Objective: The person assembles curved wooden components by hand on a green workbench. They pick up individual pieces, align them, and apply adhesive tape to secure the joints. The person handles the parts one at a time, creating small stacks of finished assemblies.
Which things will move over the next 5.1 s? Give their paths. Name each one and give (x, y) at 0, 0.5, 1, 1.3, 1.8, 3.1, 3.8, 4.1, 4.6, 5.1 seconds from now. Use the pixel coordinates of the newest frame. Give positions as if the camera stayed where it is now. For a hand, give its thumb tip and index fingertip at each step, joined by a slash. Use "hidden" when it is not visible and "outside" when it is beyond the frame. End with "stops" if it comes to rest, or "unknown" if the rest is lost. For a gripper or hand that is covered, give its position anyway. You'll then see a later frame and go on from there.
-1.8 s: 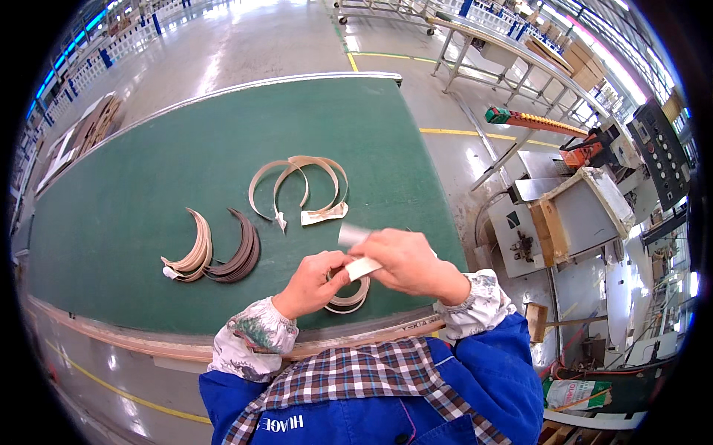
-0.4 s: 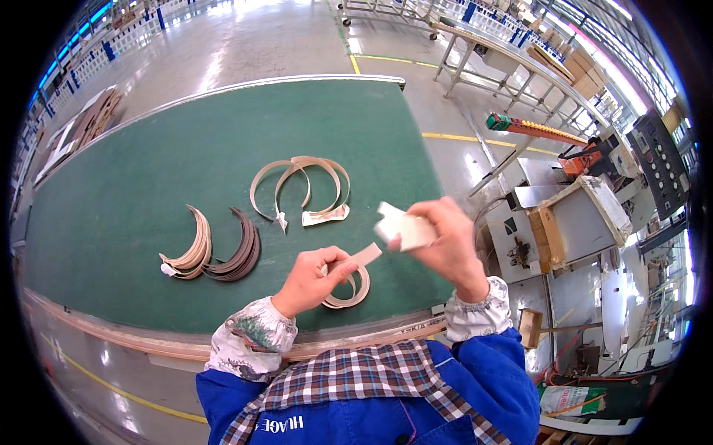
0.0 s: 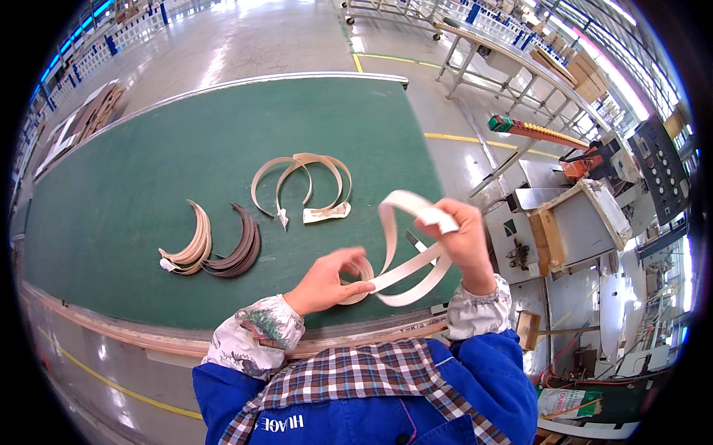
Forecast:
coiled roll of beige edge banding: (356, 280) (351, 291) (345, 291) (343, 305) (346, 285) (350, 290) (350, 296) (343, 291) (353, 284) (346, 289)
curved beige strips with paper tape: (414, 217) (402, 257) (393, 273) (371, 292) (383, 245) (340, 194) stops
left hand: (371, 284)/(366, 258) (357, 272)/(358, 272) (343, 267)/(344, 273) (354, 282)/(356, 288) (344, 250)/(334, 264) (356, 262)/(352, 268) (352, 255)/(346, 266) (326, 233)/(326, 249) (359, 280)/(357, 275) (352, 270)/(351, 272)
right hand: (416, 224)/(420, 221) (417, 253)/(404, 240) (393, 263)/(384, 258) (366, 277)/(359, 273) (380, 253)/(379, 247) (364, 261)/(362, 255) (384, 274)/(379, 254) (363, 320)/(344, 304) (449, 208)/(446, 199) (373, 271)/(371, 268)

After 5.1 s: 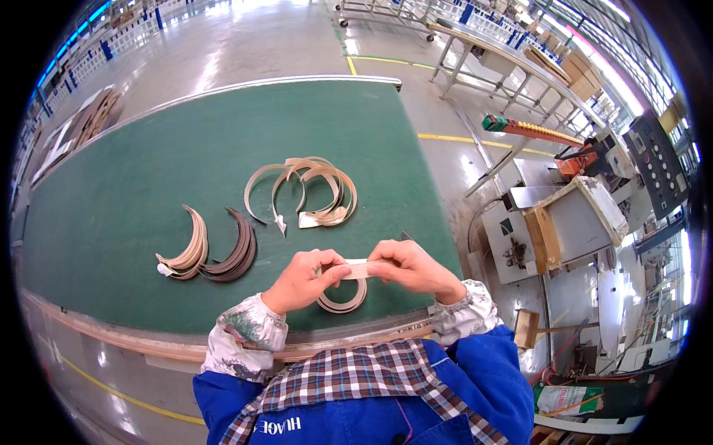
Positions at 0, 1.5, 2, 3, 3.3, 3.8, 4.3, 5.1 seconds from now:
coiled roll of beige edge banding: (343, 290) (346, 295) (341, 287) (343, 291) (344, 296) (345, 307) (348, 317) (348, 315)
curved beige banding strip: hidden hidden hidden hidden hidden (352, 247) (389, 234) (366, 183)
left hand: (348, 272)/(348, 273) (361, 279)/(351, 272) (345, 268)/(341, 273) (352, 277)/(347, 275) (357, 284)/(354, 280) (360, 295)/(363, 297) (351, 262)/(343, 268) (359, 273)/(355, 274)
right hand: (369, 272)/(367, 270) (372, 283)/(376, 266) (458, 225)/(464, 216) (381, 276)/(391, 267) (371, 287)/(377, 280) (378, 300)/(375, 299) (366, 271)/(372, 269) (348, 221)/(350, 211)

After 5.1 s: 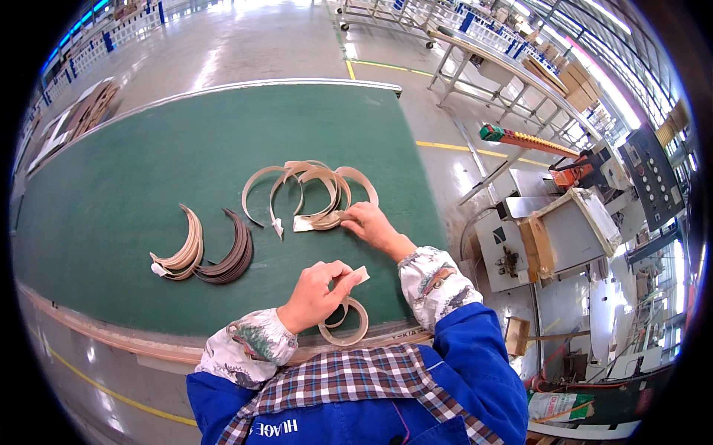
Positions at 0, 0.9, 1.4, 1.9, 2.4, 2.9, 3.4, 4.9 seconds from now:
left hand: (356, 279)/(351, 280) (345, 297)/(346, 288) (341, 292)/(334, 297) (342, 288)/(342, 277) (339, 275)/(345, 277) (345, 302)/(351, 307) (340, 303)/(341, 311) (325, 268)/(321, 275)
right hand: (343, 227)/(346, 217) (382, 238)/(384, 229) (389, 248)/(421, 207) (353, 305)/(341, 276) (417, 237)/(409, 216) (379, 301)/(366, 299) (374, 301)/(377, 295) (448, 220)/(453, 221)

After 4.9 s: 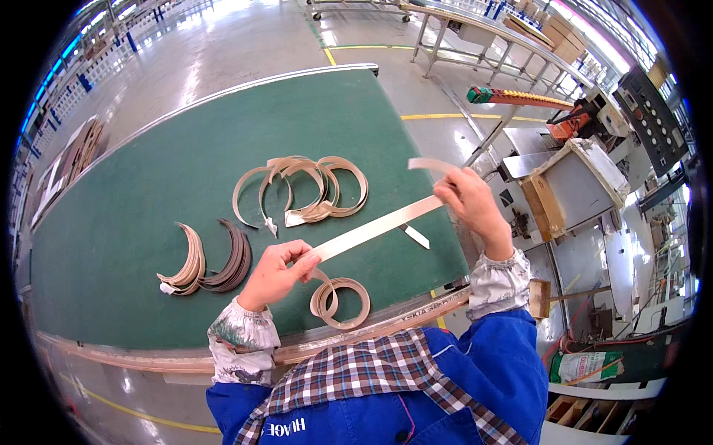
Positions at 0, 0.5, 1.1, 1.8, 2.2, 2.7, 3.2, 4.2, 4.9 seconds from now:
curved beige banding strip: hidden hidden (364, 269) (371, 255) (374, 254) (345, 265) (348, 270) (392, 113) (359, 182)
left hand: (319, 258)/(317, 265) (348, 283)/(347, 284) (338, 265)/(335, 269) (318, 250)/(318, 256) (316, 250)/(315, 255) (322, 259)/(317, 265) (319, 257)/(315, 266) (324, 252)/(322, 261) (344, 261)/(339, 266)
right hand: (439, 190)/(445, 190) (356, 245)/(359, 239) (355, 260)/(364, 264) (367, 239)/(376, 251) (370, 239)/(377, 246) (340, 259)/(348, 264) (337, 257)/(341, 258) (378, 171)/(381, 168) (350, 244)/(350, 249)

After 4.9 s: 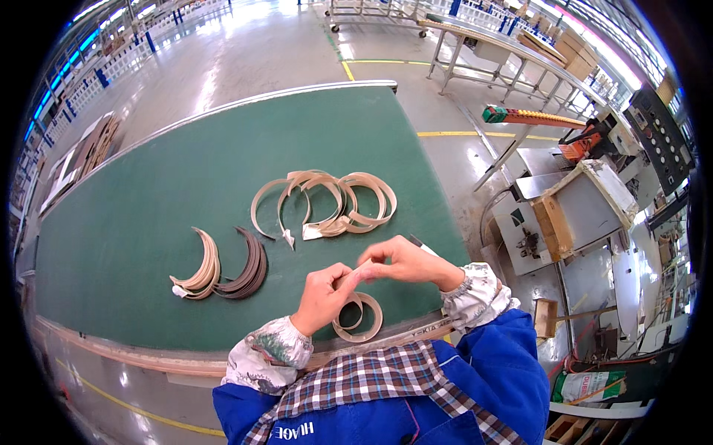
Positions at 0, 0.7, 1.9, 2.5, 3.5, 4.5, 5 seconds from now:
coiled roll of beige edge banding: (356, 316) (366, 324) (351, 327) stops
short curved beige banding strip: hidden hidden (400, 273) (378, 227) (380, 192) stops
left hand: (360, 276)/(355, 281) (390, 308)/(391, 274) (349, 264)/(343, 271) (373, 289)/(364, 284) (360, 277)/(358, 281) (355, 276)/(357, 296) (353, 266)/(356, 288)
right hand: (367, 261)/(366, 265) (450, 202)/(438, 209) (396, 254)/(406, 253) (396, 232)/(402, 226) (369, 276)/(363, 278) (406, 296)/(387, 280) (357, 286)/(353, 288)

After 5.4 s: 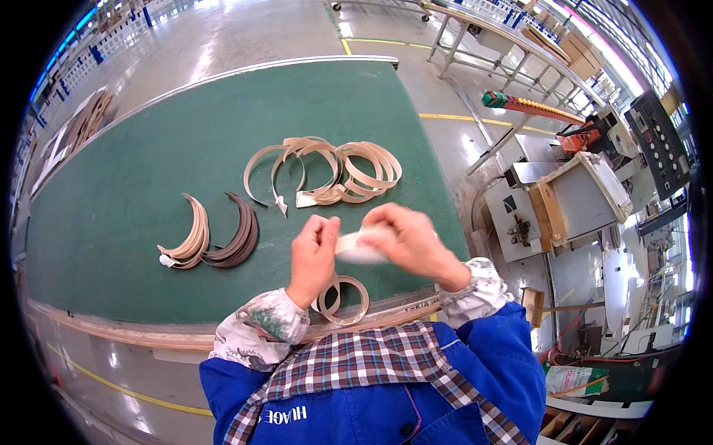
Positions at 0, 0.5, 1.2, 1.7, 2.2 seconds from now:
coiled roll of beige edge banding: (343, 299) (350, 299) (346, 285) (345, 303) (343, 289)
left hand: (332, 219)/(329, 235) (377, 283)/(369, 272) (346, 241)/(348, 246) (364, 238)/(364, 251) (364, 228)/(364, 237)
right hand: (367, 235)/(373, 224) (416, 191)/(416, 199) (369, 248)/(368, 243) (383, 242)/(384, 245) (384, 217)/(388, 213)

